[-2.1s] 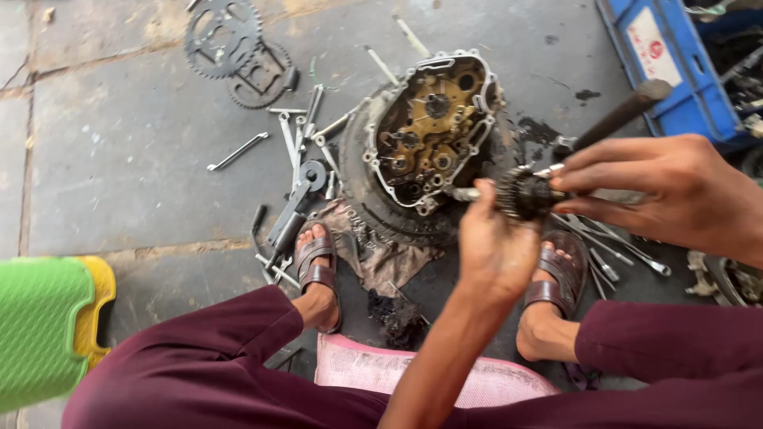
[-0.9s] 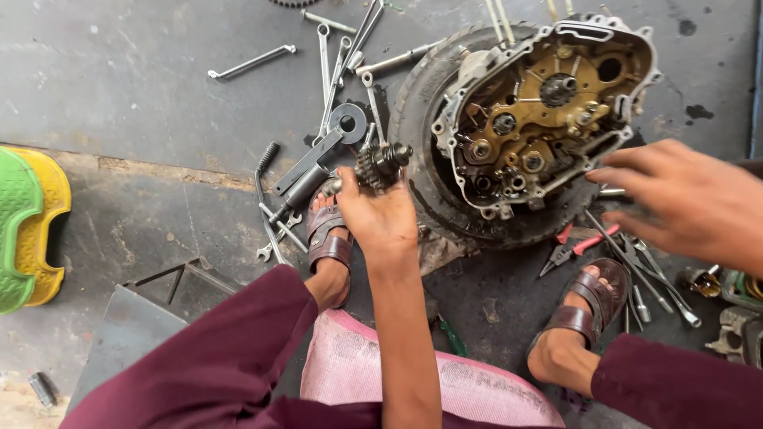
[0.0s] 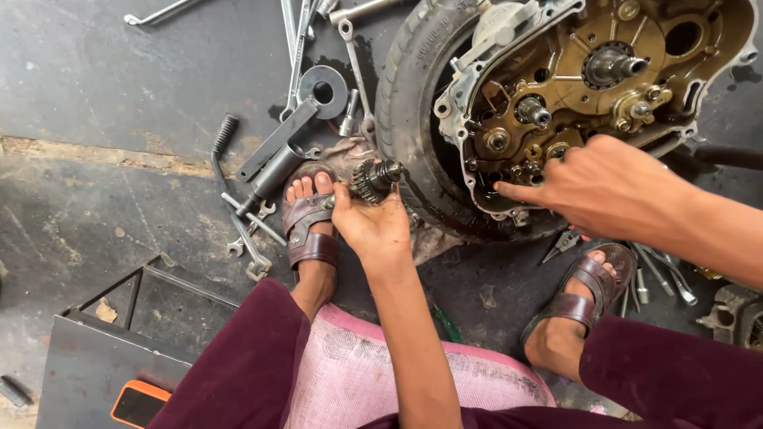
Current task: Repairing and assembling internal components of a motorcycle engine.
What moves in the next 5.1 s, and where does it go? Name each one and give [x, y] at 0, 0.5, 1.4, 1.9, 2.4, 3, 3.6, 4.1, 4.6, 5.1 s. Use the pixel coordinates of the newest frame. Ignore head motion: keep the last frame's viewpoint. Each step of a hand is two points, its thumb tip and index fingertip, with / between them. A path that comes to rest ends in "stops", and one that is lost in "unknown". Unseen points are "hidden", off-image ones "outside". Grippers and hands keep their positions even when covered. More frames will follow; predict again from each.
gear shaft assembly: [374, 181] [374, 167] [373, 171] [382, 170] [384, 175] [376, 185] [372, 197] [416, 230] [729, 363] [759, 348]
black greasy rag: [409, 285] [409, 285] [409, 285] [409, 285] [409, 285] [409, 285] [473, 312] [534, 337] outside outside
green-handled screwdriver: [439, 316] [439, 316] [439, 316] [439, 316] [439, 316] [439, 316] [467, 299] [465, 391] stops
left hand: [334, 185]/[348, 174] [337, 169]/[347, 162] [337, 167]/[343, 165] [342, 174]/[354, 169] [344, 175]/[356, 165] [330, 190]/[350, 189] [327, 203]/[364, 191] [361, 240]/[394, 217] [722, 368]/[762, 302] [751, 304]/[713, 234]
right hand: [572, 201]/[502, 183] [535, 179]/[492, 168] [555, 174]/[515, 164] [537, 181]/[497, 173] [552, 184]/[515, 169] [464, 309]/[420, 293] [470, 318]/[478, 302] [539, 331]/[537, 320] outside outside

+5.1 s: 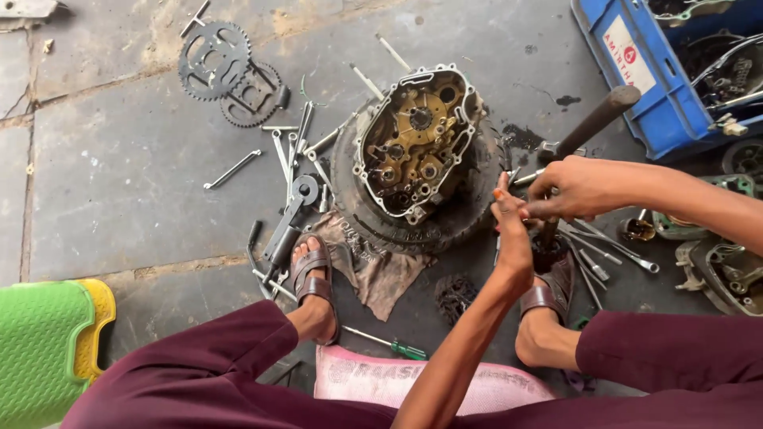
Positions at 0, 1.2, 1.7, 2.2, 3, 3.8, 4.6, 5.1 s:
gear shaft assembly: [542, 229] [711, 12] [708, 6] hidden hidden hidden hidden hidden
black greasy rag: [455, 298] [438, 321] [445, 316] [482, 278] hidden [458, 289] stops
left hand: [502, 194]/[502, 177] [460, 344]/[458, 317] [465, 342]/[465, 318] [485, 275]/[486, 252] [524, 258]/[523, 245] [380, 186]/[373, 183] [398, 188]/[387, 180] [399, 190]/[377, 157]
right hand: [522, 216]/[544, 216] [754, 6]/[738, 11] outside [652, 49]/[647, 39] [594, 201]/[573, 164] [608, 169]/[587, 130] [615, 167]/[602, 130] [617, 168]/[604, 131]

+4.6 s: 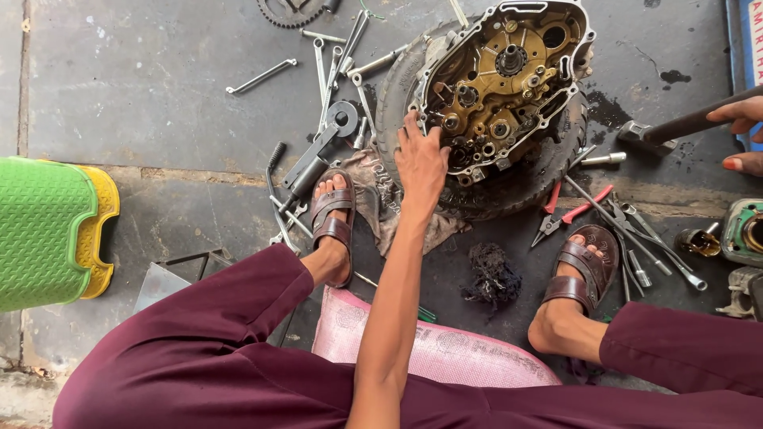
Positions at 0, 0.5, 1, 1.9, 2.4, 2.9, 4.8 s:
left hand: [448, 151]/[437, 138] [449, 153]/[431, 109] [445, 153]/[433, 111] [452, 150]/[434, 110] [453, 150]/[435, 110] [454, 151]/[435, 111] [516, 130]/[518, 111]

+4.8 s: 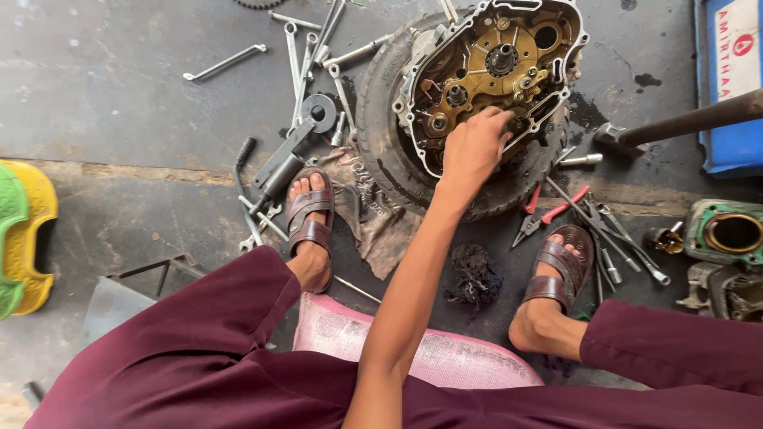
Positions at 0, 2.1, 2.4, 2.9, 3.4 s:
left hand: [511, 131]/[513, 112] [533, 121]/[537, 106] [553, 125]/[552, 111] [553, 130]/[554, 119] [543, 126]/[545, 115]

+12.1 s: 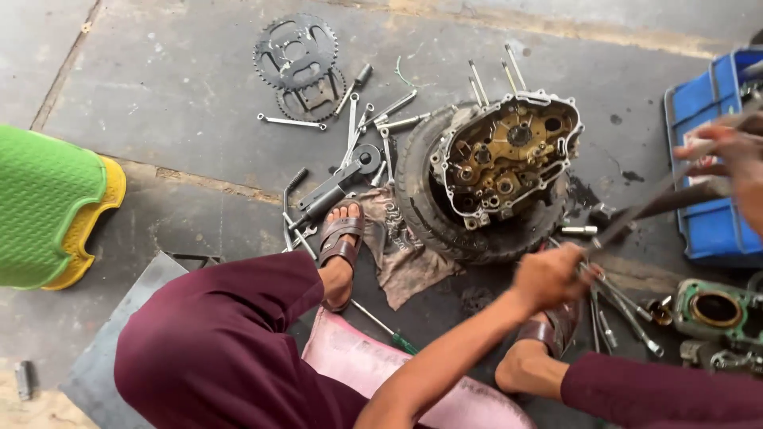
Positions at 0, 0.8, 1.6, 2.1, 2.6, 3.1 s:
T-handle socket wrench: [650, 200] [565, 141] [549, 135] [582, 138] [559, 122] [573, 124]
left hand: [596, 272]/[579, 263] [546, 229]/[542, 224] [524, 96]/[533, 96] [638, 118]/[656, 99] [621, 133]/[586, 135] [566, 55]/[578, 100]
right hand: [711, 139]/[689, 145] [575, 130]/[572, 121] [601, 144]/[603, 107] [658, 127]/[668, 87] [676, 137]/[686, 99] [665, 149]/[676, 105]

